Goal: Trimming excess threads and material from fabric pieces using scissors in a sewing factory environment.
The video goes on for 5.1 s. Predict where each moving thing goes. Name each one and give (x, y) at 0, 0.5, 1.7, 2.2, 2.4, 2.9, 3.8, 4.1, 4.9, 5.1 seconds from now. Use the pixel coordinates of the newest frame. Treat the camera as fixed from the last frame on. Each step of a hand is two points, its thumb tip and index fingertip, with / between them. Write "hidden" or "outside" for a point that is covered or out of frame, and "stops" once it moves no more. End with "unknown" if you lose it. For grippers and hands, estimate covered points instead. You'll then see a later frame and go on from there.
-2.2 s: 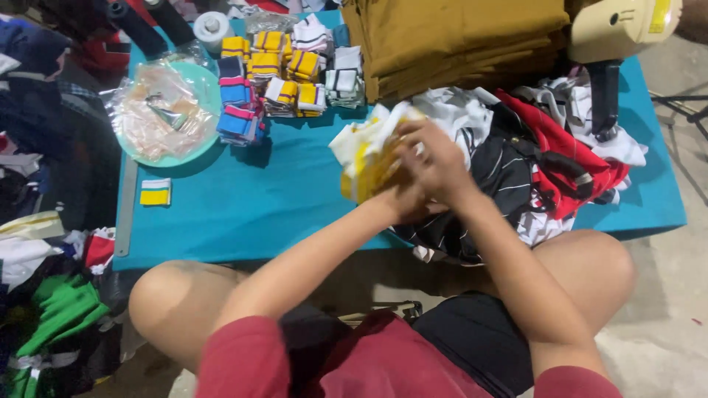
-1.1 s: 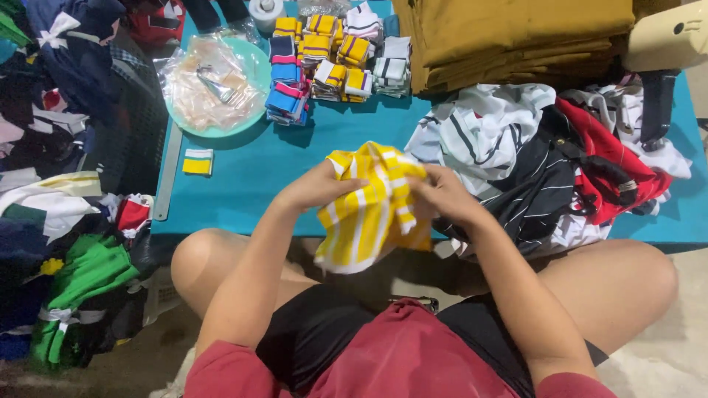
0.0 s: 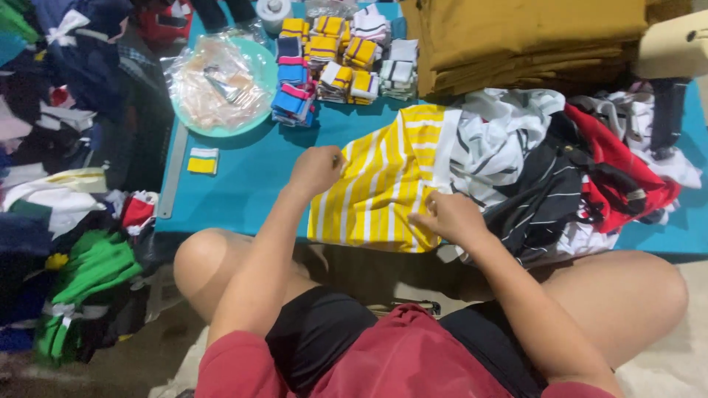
yellow and white striped fabric: (385, 182) (400, 191) (394, 188) (395, 186) (403, 189) (402, 194) (398, 195) (391, 197) (396, 182) (398, 174)
left hand: (340, 165)/(343, 162) (334, 181)/(341, 168) (357, 167)/(350, 159) (349, 158)/(346, 131) (346, 182)/(363, 161) (363, 172)/(360, 136) (371, 196)/(369, 176) (362, 180)/(364, 166) (363, 185)/(365, 168) (364, 170)/(366, 162)
right hand: (415, 219)/(428, 209) (447, 208)/(444, 203) (434, 167)/(440, 147) (447, 164)/(444, 158) (479, 149)/(477, 146) (438, 174)/(451, 139) (425, 174)/(431, 149) (423, 187)/(425, 173) (424, 181)/(432, 157) (434, 164)/(434, 157)

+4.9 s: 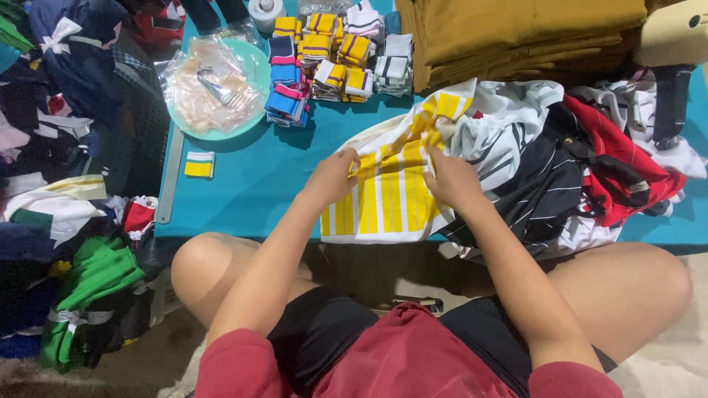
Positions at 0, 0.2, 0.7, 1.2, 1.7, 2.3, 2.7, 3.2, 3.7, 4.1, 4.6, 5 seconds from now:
yellow and white striped fabric: (394, 177) (396, 170) (396, 152) (392, 145) (392, 143) (395, 146) (391, 140) (395, 147) stops
large black scissors: (594, 154) (594, 154) (594, 154) (594, 154) (594, 154) (594, 154) (591, 154) (597, 155) (609, 163) (593, 153) (527, 141) (535, 144)
heap of white, black and red fabric: (553, 166) (553, 166) (553, 166) (553, 166) (553, 166) (553, 166) (553, 166) (562, 171) (558, 173) (561, 172) (565, 158) (589, 160)
left hand: (359, 182)/(361, 164) (360, 167)/(362, 159) (367, 174)/(377, 159) (358, 160)/(350, 138) (346, 184)/(339, 171) (349, 178)/(346, 169) (449, 178)/(449, 175) (544, 176)/(538, 145) (540, 175)/(533, 142) (537, 176)/(535, 139) (490, 142)/(499, 137) (534, 136)/(548, 134)
right hand: (422, 175)/(429, 150) (431, 158)/(431, 151) (411, 173)/(409, 164) (417, 172)/(419, 149) (426, 186)/(428, 164) (470, 183)/(458, 165) (597, 168)/(595, 147) (577, 167)/(590, 146) (625, 188)/(625, 185) (600, 182)/(598, 174) (511, 166)/(513, 163) (517, 156)/(511, 160)

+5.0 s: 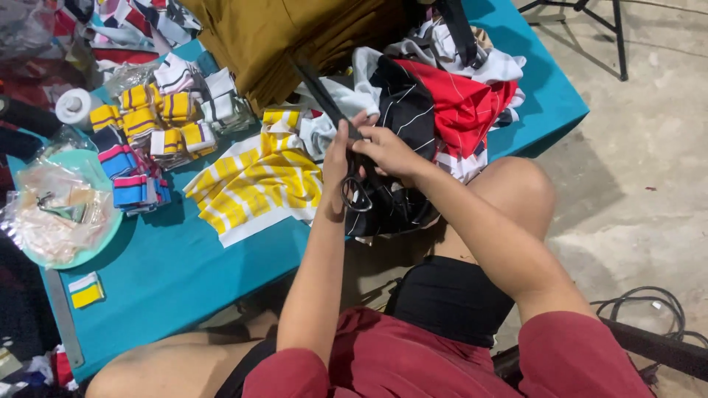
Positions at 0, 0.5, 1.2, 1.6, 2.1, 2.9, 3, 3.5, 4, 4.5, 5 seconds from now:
yellow and white striped fabric: (257, 180) (257, 180) (257, 180) (257, 180) (255, 183) (255, 181) (255, 181) (255, 181) (255, 181) (259, 181) (267, 195)
large black scissors: (347, 130) (340, 173) (241, 233) (215, 293) (198, 299) (212, 301) (217, 304) (228, 299) (226, 300) (279, 165) (309, 134)
heap of white, black and red fabric: (409, 116) (400, 132) stops
left hand: (346, 122)/(365, 111) (336, 265)/(334, 233) (278, 292)/(282, 272) (190, 240)/(230, 224) (154, 260)/(192, 252) (170, 257)/(213, 248) (175, 257)/(213, 251) (191, 253)/(222, 253) (197, 251)/(219, 248) (269, 242)/(252, 226) (292, 259)/(294, 256)
right hand: (350, 143)/(348, 148) (359, 184)/(357, 183) (263, 239)/(264, 222) (241, 300)/(245, 293) (289, 183)/(299, 145) (266, 309)/(257, 295) (261, 318)/(260, 291) (278, 315)/(263, 307) (278, 342)/(259, 286) (330, 200)/(316, 161) (337, 176)/(339, 135)

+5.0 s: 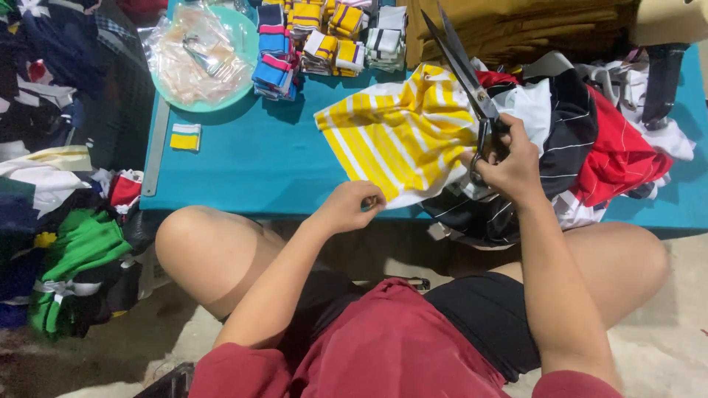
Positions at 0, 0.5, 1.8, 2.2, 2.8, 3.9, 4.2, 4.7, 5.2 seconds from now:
yellow and white striped fabric: (398, 138) (407, 141) (402, 137) (403, 136) (402, 133) (392, 127) stops
large black scissors: (482, 103) (481, 105) (502, 97) (481, 101) (486, 100) (474, 114) (458, 115) (475, 101) (469, 98)
left hand: (380, 207)/(383, 205) (367, 116)/(361, 94) (352, 150)/(341, 158) (363, 150)/(347, 124) (357, 167)/(369, 155) (367, 176)/(375, 151) (352, 150)/(366, 137) (339, 175)/(367, 168) (345, 162)/(359, 148)
right hand: (467, 156)/(495, 120) (469, 156)/(498, 126) (460, 141)/(502, 120) (453, 146)/(488, 123) (456, 147)/(493, 124) (444, 165)/(479, 141) (441, 161)/(472, 134) (452, 144)/(485, 121) (452, 144)/(490, 116)

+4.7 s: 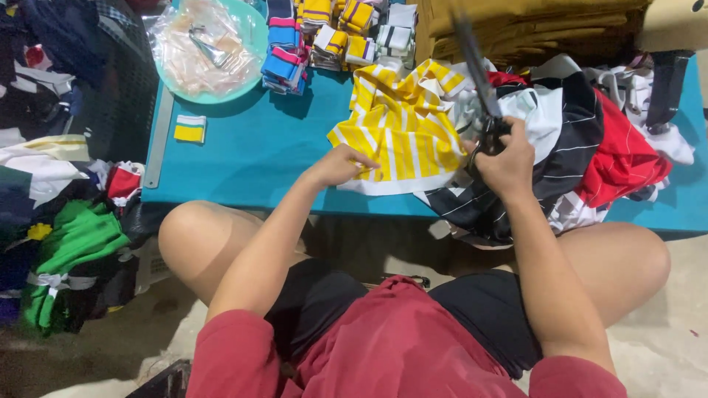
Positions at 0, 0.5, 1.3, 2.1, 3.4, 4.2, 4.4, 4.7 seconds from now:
yellow and white striped fabric: (402, 127) (401, 126) (396, 122) (395, 116) (398, 109) (395, 115) stops
large black scissors: (488, 102) (483, 98) (521, 88) (426, 184) (451, 133) (434, 152) (436, 156) (432, 151)
left hand: (351, 172)/(379, 165) (357, 159)/(372, 145) (357, 161)/(373, 152) (356, 131)/(343, 92) (357, 115)/(375, 150) (348, 161)/(352, 155) (119, 58)/(126, 66) (240, 78)/(240, 83)
right hand: (464, 144)/(497, 121) (463, 143)/(502, 116) (485, 132)/(533, 112) (421, 228)/(423, 196) (419, 143)/(442, 123) (409, 164)/(425, 146) (412, 167)/(426, 149) (406, 168)/(422, 152)

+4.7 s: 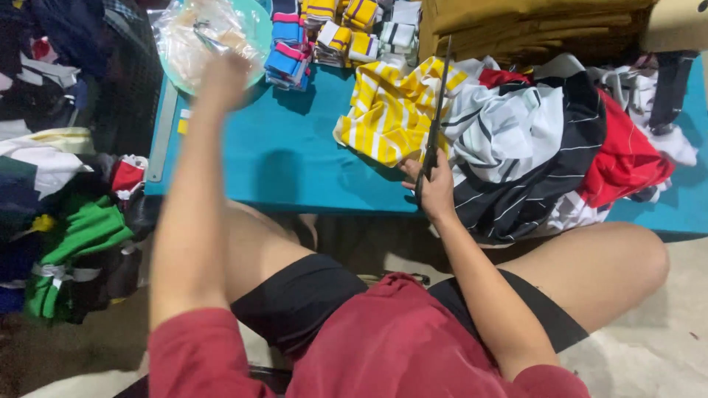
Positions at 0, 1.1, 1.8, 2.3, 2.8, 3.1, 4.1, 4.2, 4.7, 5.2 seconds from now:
large black scissors: (431, 146) (438, 144) (435, 135) (420, 145) (411, 146) (437, 127) (419, 160) (417, 163) (416, 211) (398, 223)
left hand: (242, 69)/(243, 74) (363, 146)/(352, 111) (362, 147)/(352, 138) (362, 134)/(331, 122) (365, 144)/(353, 104) (373, 145)/(378, 126) (354, 136)/(364, 126) (348, 125)/(354, 112) (354, 123)/(359, 104) (366, 135)/(360, 98)
right hand: (406, 162)/(422, 147) (408, 166)/(423, 146) (404, 150)/(426, 128) (402, 160)/(413, 148) (394, 164)/(403, 150) (403, 142)/(424, 127) (424, 181)/(416, 157) (433, 178)/(412, 161) (443, 245)/(412, 212) (423, 268)/(394, 233)

